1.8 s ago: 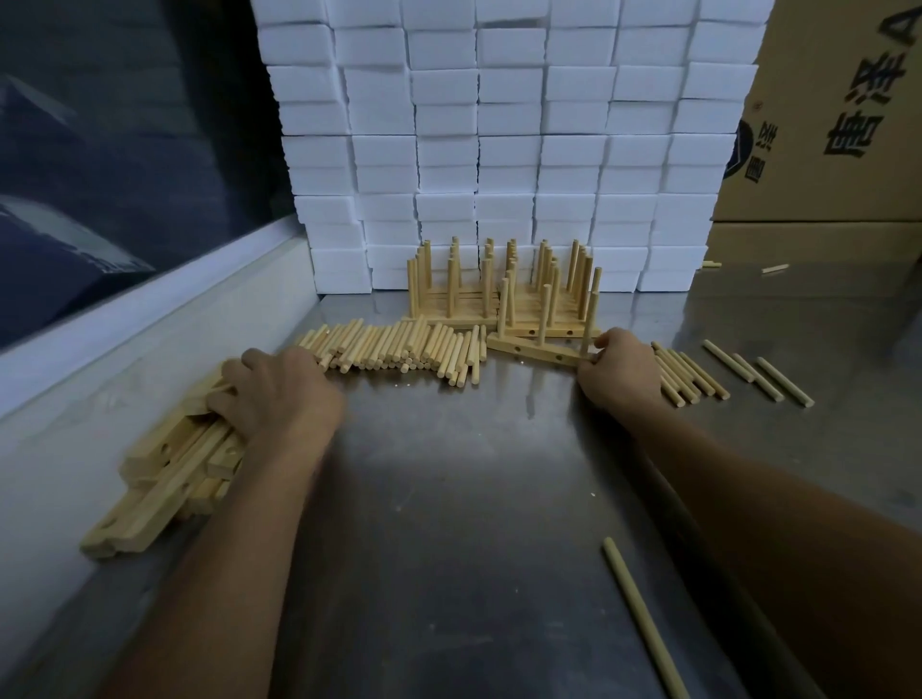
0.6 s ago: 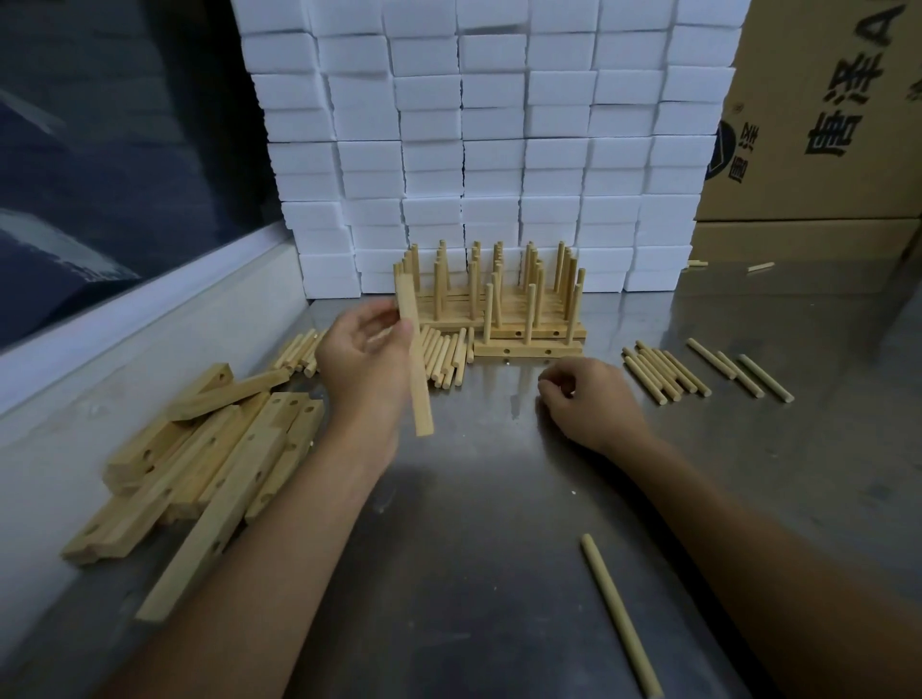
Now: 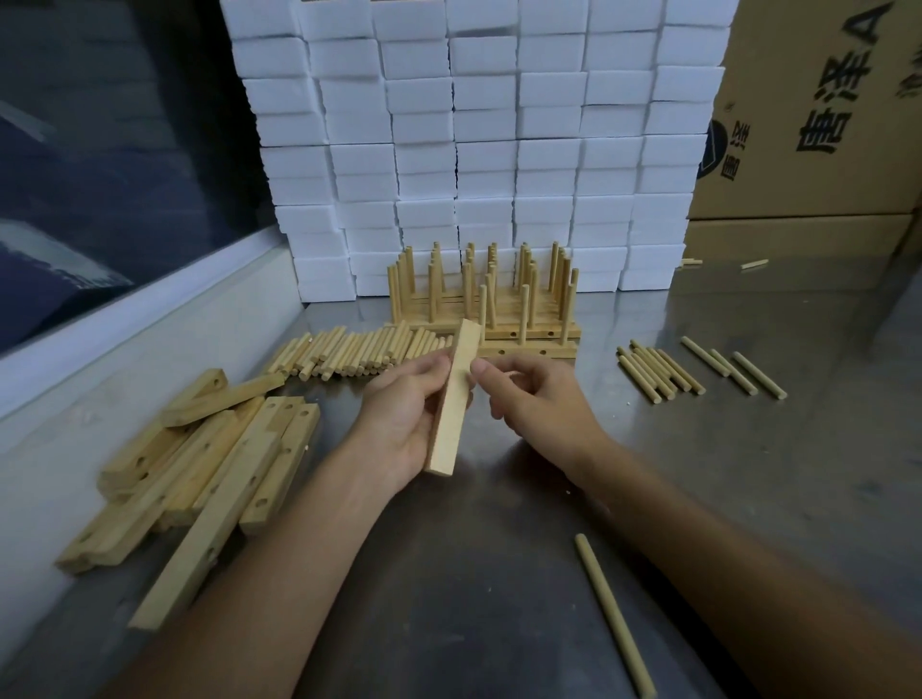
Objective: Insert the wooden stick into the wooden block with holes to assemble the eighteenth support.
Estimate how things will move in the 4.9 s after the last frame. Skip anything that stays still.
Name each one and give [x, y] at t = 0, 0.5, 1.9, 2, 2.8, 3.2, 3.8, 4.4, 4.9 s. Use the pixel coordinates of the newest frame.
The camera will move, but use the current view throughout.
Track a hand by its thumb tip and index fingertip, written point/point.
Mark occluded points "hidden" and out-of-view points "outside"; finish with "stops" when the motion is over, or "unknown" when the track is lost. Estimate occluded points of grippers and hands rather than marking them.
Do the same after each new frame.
wooden block with holes: [454, 398] [476, 409] [414, 390] [415, 390] [420, 386] [421, 386] [431, 384] [464, 400] [461, 392]
short wooden stick: hidden hidden [453, 355] [454, 356] [488, 368] [491, 381] [517, 357] [522, 367] [527, 370]
left hand: [449, 365]/[462, 354] [482, 376]/[480, 351] [419, 363]/[435, 370] [420, 364]/[438, 370] [452, 374]/[453, 369] [462, 371]/[458, 369] [435, 345]/[455, 347] [485, 368]/[506, 350] [486, 379]/[504, 379]
right hand: [475, 355]/[471, 372] [493, 344]/[468, 370] [442, 374]/[461, 376] [447, 376]/[463, 375] [530, 357]/[524, 372] [500, 379]/[506, 388] [515, 355]/[509, 361] [505, 360]/[502, 353] [510, 368]/[520, 382]

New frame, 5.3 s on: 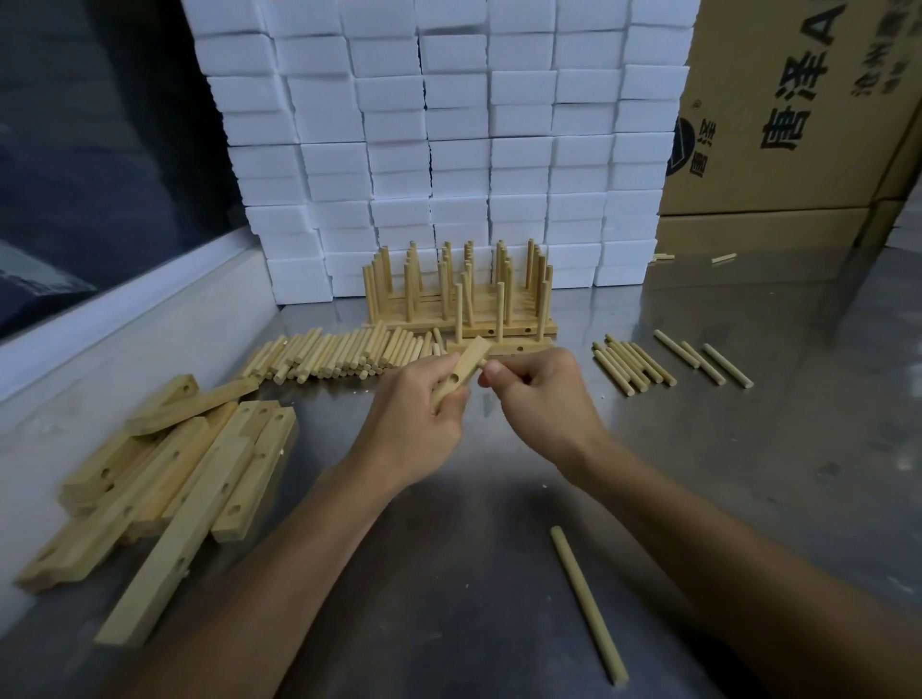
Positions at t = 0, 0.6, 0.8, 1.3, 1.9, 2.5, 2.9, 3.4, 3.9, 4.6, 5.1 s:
wooden block with holes: [442, 391] [452, 398] [434, 390] [392, 390] [382, 387] [387, 384] [393, 378] [406, 376] [420, 373] [445, 375] [449, 373]
short wooden stick: [504, 370] [511, 376] [492, 368] [405, 308] [390, 306] [382, 296] [377, 296] [396, 291] [424, 287] [487, 307] [509, 325]
short wooden stick: [438, 365] [438, 365] [438, 365] [438, 365] [439, 359] [477, 374] [510, 377] [535, 358] [514, 358] [483, 377] [492, 378]
left hand: [466, 381]/[475, 360] [475, 385]/[492, 370] [456, 377]/[479, 370] [389, 352]/[406, 356] [380, 361]/[397, 363] [383, 351]/[399, 354] [401, 361]/[412, 358] [413, 362]/[427, 365] [426, 364]/[436, 368] [451, 381]/[468, 376] [457, 382]/[480, 373]
right hand: [488, 358]/[477, 392] [497, 363]/[484, 386] [508, 334]/[496, 362] [489, 378]/[486, 397] [438, 367]/[444, 367] [474, 375]/[470, 369] [486, 365]/[502, 387] [527, 341]/[530, 352] [512, 353]/[497, 327] [472, 371]/[464, 360] [476, 374]/[483, 391]

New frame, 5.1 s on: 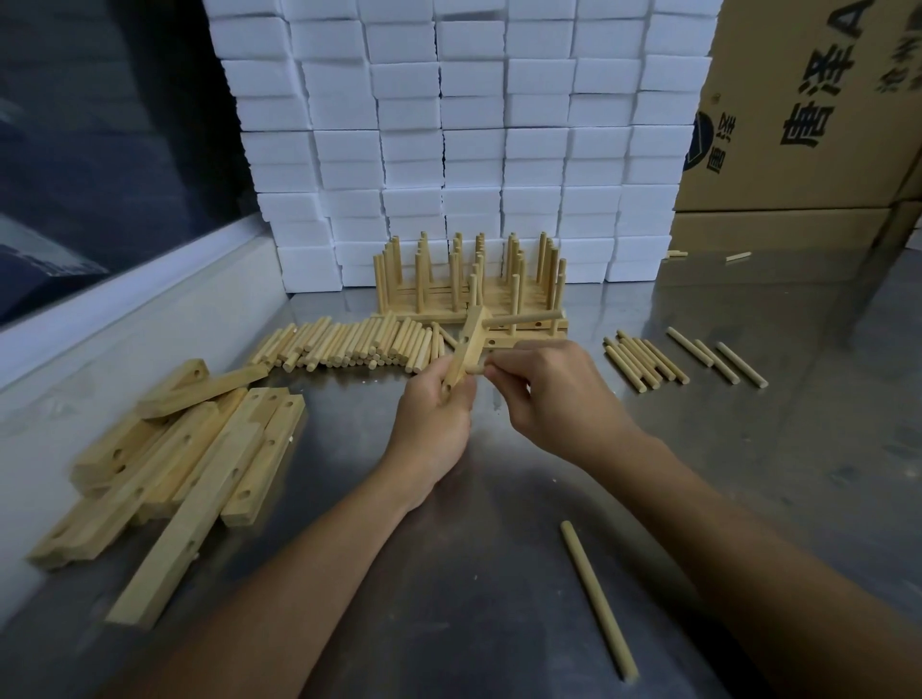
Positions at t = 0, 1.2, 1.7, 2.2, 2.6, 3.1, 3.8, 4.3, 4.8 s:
wooden block with holes: [460, 365] [447, 361] [404, 369] [401, 370] [407, 368] [401, 367] [423, 372] [422, 361] [432, 364]
short wooden stick: [521, 317] [500, 316] [407, 286] [388, 290] [401, 286] [384, 287] [419, 283] [431, 281] [454, 291]
short wooden stick: [504, 370] [497, 357] [422, 318] [407, 318] [421, 318] [404, 317] [428, 327] [440, 312] [463, 324]
short wooden stick: [448, 339] [448, 339] [448, 339] [448, 339] [448, 341] [466, 337] [479, 386] [485, 364] [476, 374]
left hand: [468, 374]/[491, 365] [440, 361]/[460, 376] [404, 360]/[429, 361] [399, 363]/[424, 363] [405, 358]/[430, 359] [420, 347]/[422, 352] [448, 363]/[452, 371] [425, 363]/[450, 356] [424, 372]/[453, 371]
right hand: [487, 366]/[493, 383] [505, 348]/[506, 342] [496, 388]/[495, 399] [459, 353]/[471, 361] [458, 342]/[468, 348] [494, 344]/[496, 348] [468, 380]/[464, 374] [478, 359]/[471, 366] [458, 380]/[456, 383]

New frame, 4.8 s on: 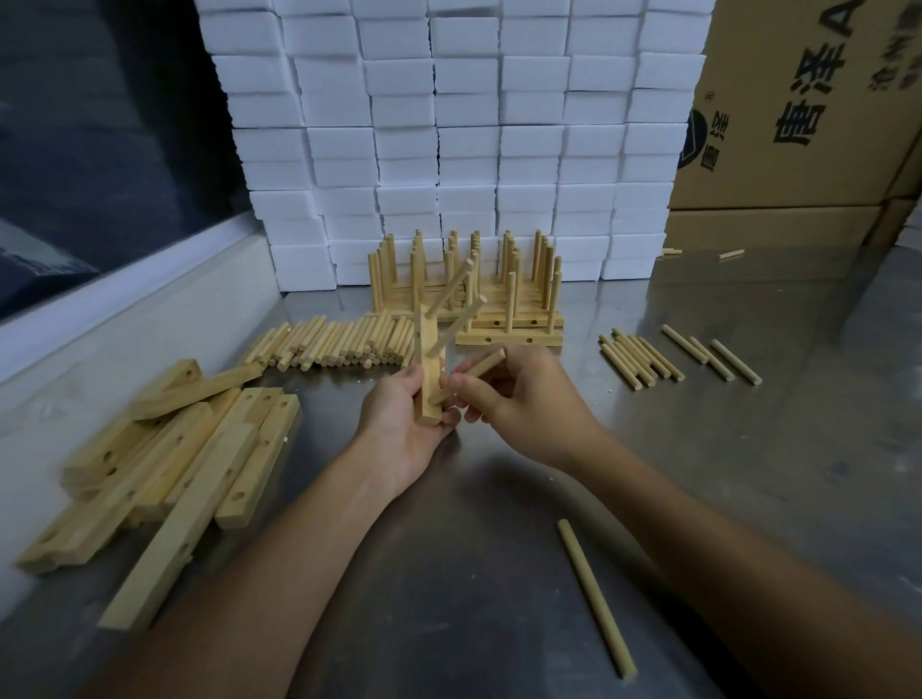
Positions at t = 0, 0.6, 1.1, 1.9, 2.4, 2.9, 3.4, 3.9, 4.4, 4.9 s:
wooden block with holes: [428, 363] [425, 365] [429, 365] [439, 364] [443, 360] [432, 363] [443, 358] [564, 338] [633, 299] [599, 310]
short wooden stick: [449, 290] [442, 292] [455, 292] [480, 296] [495, 305] [459, 304] [426, 288] [530, 285] [626, 238] [567, 272]
short wooden stick: [460, 323] [452, 325] [462, 326] [480, 337] [491, 348] [476, 327] [475, 314] [580, 292] [662, 261] [601, 273]
short wooden stick: [473, 373] [464, 369] [469, 374] [483, 385] [487, 400] [496, 373] [531, 339] [641, 303] [712, 286] [644, 272]
left hand: [420, 371]/[449, 370] [417, 373]/[450, 367] [418, 370]/[453, 366] [431, 368]/[457, 365] [432, 369]/[454, 367] [433, 366]/[455, 360] [446, 371]/[449, 353] [433, 384]/[444, 375] [435, 390]/[450, 383] [428, 383]/[445, 380]
right hand: [455, 379]/[453, 382] [442, 370]/[452, 392] [448, 373]/[448, 387] [449, 390]/[485, 391] [453, 384]/[489, 414] [481, 348]/[487, 376] [490, 382]/[490, 380] [608, 347]/[608, 341] [663, 319]/[661, 332] [636, 316]/[644, 311]

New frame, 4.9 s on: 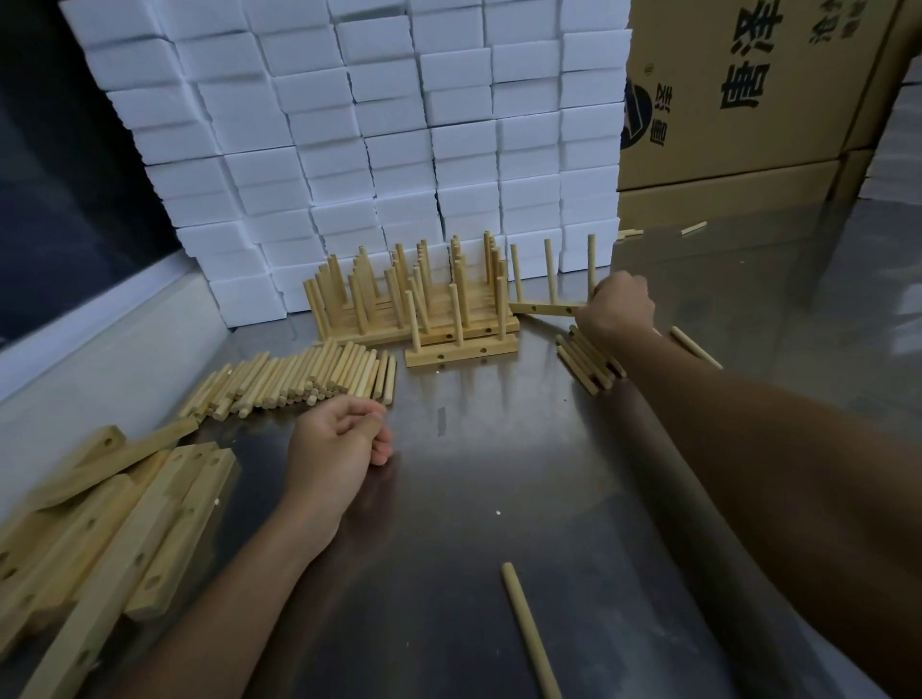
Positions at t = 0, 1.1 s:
right hand: [590, 311]/[599, 305] [583, 308]/[578, 314]

